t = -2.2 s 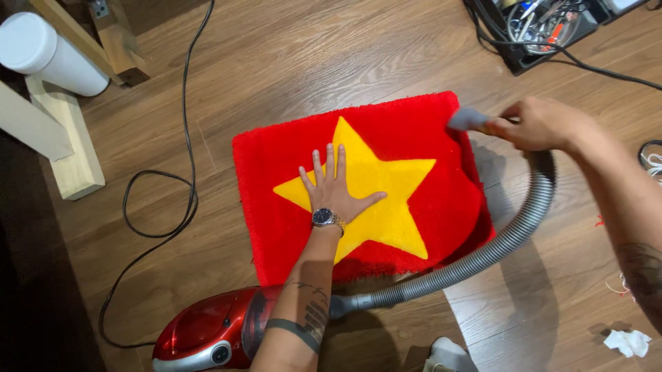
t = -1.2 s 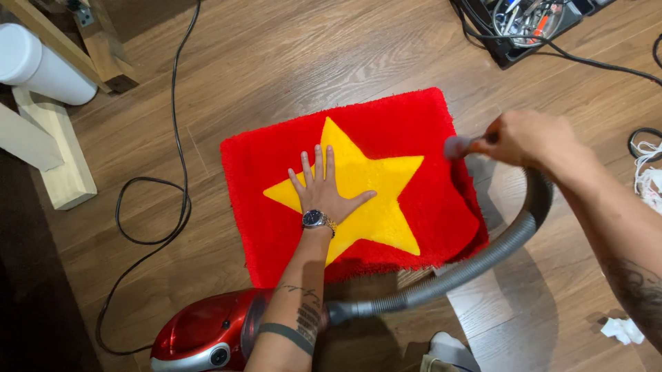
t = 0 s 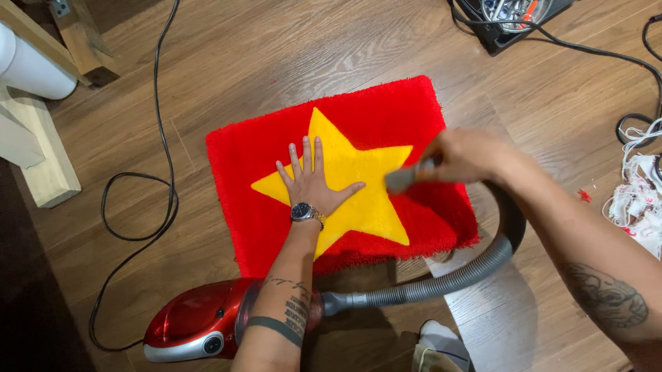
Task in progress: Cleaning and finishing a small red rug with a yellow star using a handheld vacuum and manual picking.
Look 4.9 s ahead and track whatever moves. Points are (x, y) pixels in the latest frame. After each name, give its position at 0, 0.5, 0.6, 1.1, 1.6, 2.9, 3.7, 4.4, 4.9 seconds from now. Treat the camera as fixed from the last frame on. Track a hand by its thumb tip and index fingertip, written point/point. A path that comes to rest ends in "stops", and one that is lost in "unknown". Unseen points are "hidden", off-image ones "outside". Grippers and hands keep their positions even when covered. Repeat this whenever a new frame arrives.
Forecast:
red handheld vacuum with grey hose: (215, 318) (219, 320) (221, 317) (235, 313) (237, 307) (240, 310) (225, 310) (235, 310) (231, 306)
right hand: (420, 175)/(427, 172) (476, 192)/(482, 192) (482, 195)/(492, 194) (502, 180)/(508, 189) (494, 137)/(495, 147) (507, 149)/(524, 169) (460, 183)/(459, 192) (401, 191)/(397, 161) (448, 98)/(445, 100)

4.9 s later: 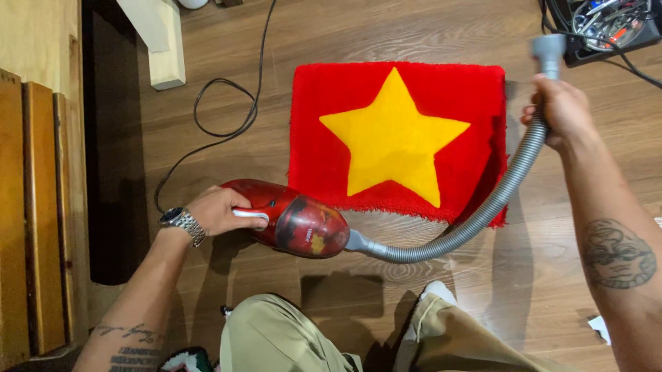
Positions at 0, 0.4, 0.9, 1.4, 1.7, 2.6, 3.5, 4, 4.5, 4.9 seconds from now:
red handheld vacuum with grey hose: (281, 217) (252, 197) (237, 174) stops
left hand: (262, 224)/(233, 225) (216, 200)/(216, 213) (209, 173)/(211, 197) (357, 163)/(352, 151) (494, 187)/(492, 183) (441, 159)/(438, 156) (450, 176)/(432, 137) (447, 178)/(430, 137) unknown
right hand: (543, 77)/(538, 81) (642, 79)/(629, 86) (494, 79)/(489, 80) (464, 170)/(461, 164) (579, 211)/(577, 206) outside (447, 161)/(443, 156) (447, 159)/(445, 160) (446, 162)/(443, 159) (451, 154)/(448, 152)

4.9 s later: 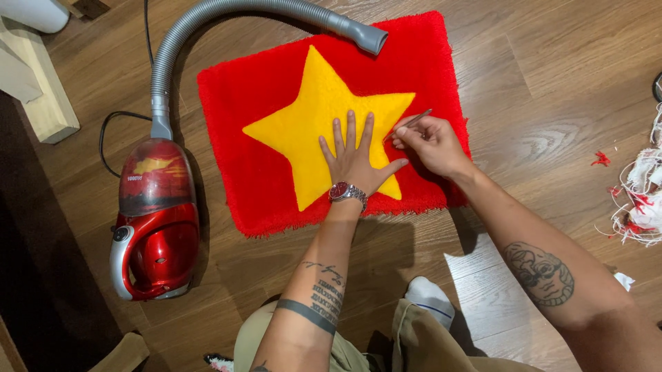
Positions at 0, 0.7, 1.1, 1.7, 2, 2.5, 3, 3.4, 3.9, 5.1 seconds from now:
small metal tweezers: (412, 122) (392, 120) (457, 109) (616, 142) (621, 141) (616, 130) (403, 92) (409, 78) (420, 64) (432, 130)
left hand: (403, 160)/(373, 114) (363, 172)/(321, 124) (316, 177)/(273, 142) (299, 172)/(256, 145) (282, 184)/(244, 160) (281, 182)/(241, 159) (283, 166)/(245, 137) (286, 148)/(246, 113) (291, 145)/(252, 113) (162, 225)/(154, 214)
right hand: (400, 131)/(396, 129) (396, 135)/(397, 135) (438, 117)/(441, 119) (589, 143)/(586, 143) (599, 145)/(596, 141) (601, 130)/(591, 136) (397, 95)/(409, 102) (402, 82)/(414, 85) (411, 68)/(425, 76) (440, 141)/(454, 122)

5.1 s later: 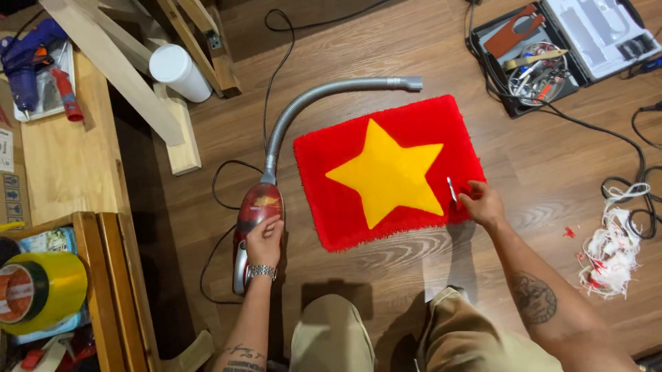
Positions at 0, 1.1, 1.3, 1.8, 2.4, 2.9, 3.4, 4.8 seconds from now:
red handheld vacuum with grey hose: (258, 222) (258, 222) (258, 222) (258, 222) (258, 222) (258, 222) (228, 221) (208, 202)
small metal tweezers: (452, 190) (437, 164) (438, 166) (461, 169) (530, 108) hidden hidden hidden
left hand: (282, 223)/(278, 216) (454, 170)/(432, 170) (448, 170)/(438, 171) (467, 178)/(460, 169) (495, 131)/(487, 120) (319, 164)/(313, 163) (214, 227)/(211, 248) (181, 206)/(188, 226)
right hand: (458, 197)/(466, 186) (606, 305)/(599, 302) (601, 274)/(594, 273) (508, 180)/(503, 177) (537, 89)/(533, 100) (451, 103)/(453, 100) (377, 79)/(375, 71) (237, 107)/(247, 104)

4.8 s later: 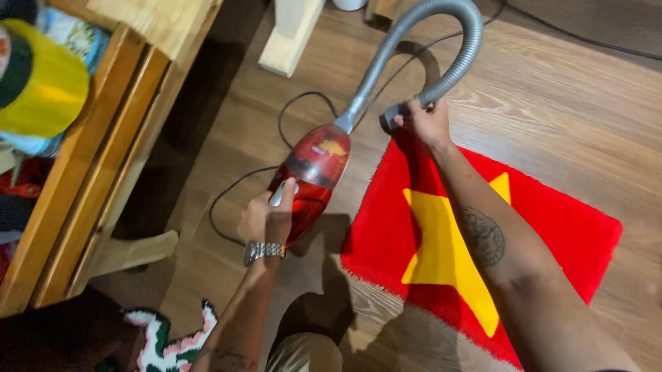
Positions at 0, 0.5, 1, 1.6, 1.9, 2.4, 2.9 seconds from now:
red handheld vacuum with grey hose: (308, 181) (240, 177) (259, 194) (270, 231) (299, 251) (300, 363) (300, 363)
left hand: (290, 183)/(277, 200) (222, 180)/(216, 199) (240, 201)/(233, 215) (250, 241)/(246, 260) (279, 257)/(276, 271) outside outside
right hand: (408, 97)/(419, 98) (320, 202)/(325, 196) (408, 140)/(413, 148) (624, 206)/outside outside outside outside

